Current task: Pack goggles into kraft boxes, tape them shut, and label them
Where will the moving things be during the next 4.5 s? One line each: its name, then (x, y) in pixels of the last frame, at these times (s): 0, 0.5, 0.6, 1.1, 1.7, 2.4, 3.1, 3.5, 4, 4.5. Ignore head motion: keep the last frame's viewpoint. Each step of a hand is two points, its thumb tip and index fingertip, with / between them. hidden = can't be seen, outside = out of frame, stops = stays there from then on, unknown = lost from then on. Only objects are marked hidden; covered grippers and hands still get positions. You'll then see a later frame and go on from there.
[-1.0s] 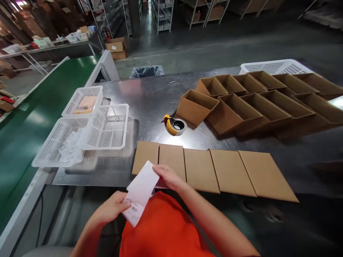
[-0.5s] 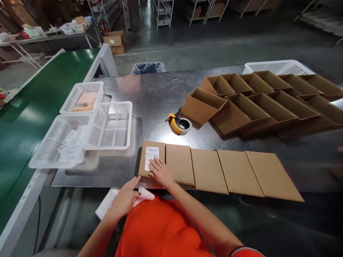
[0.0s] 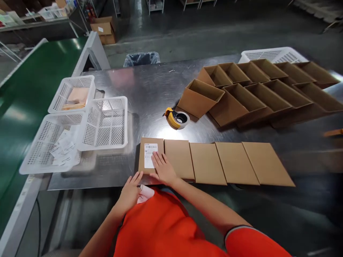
white shipping label: hidden hidden hidden hidden hidden (197, 201) (178, 159) (178, 160) (178, 159) (190, 162)
bunch of white label sheets: (144, 193) (145, 194) (145, 192) (180, 187) (208, 218) (196, 216) (186, 211) (197, 213) (195, 223) (209, 200)
left hand: (140, 194)/(141, 196) (141, 194)/(143, 197) (143, 192)/(144, 195) (181, 188)/(161, 167) (223, 230)/(188, 187) (190, 190)/(185, 196) (182, 223)/(179, 232) (188, 222)/(184, 226) (187, 228)/(185, 234) (206, 213)/(199, 213)
right hand: (150, 174)/(152, 156) (139, 151)/(141, 139) (140, 146)/(143, 135) (188, 195)/(185, 183) (198, 178)/(195, 171) (192, 185)/(190, 186) (169, 161)/(166, 148) (175, 181)/(176, 162) (176, 180)/(176, 166) (225, 181)/(211, 173)

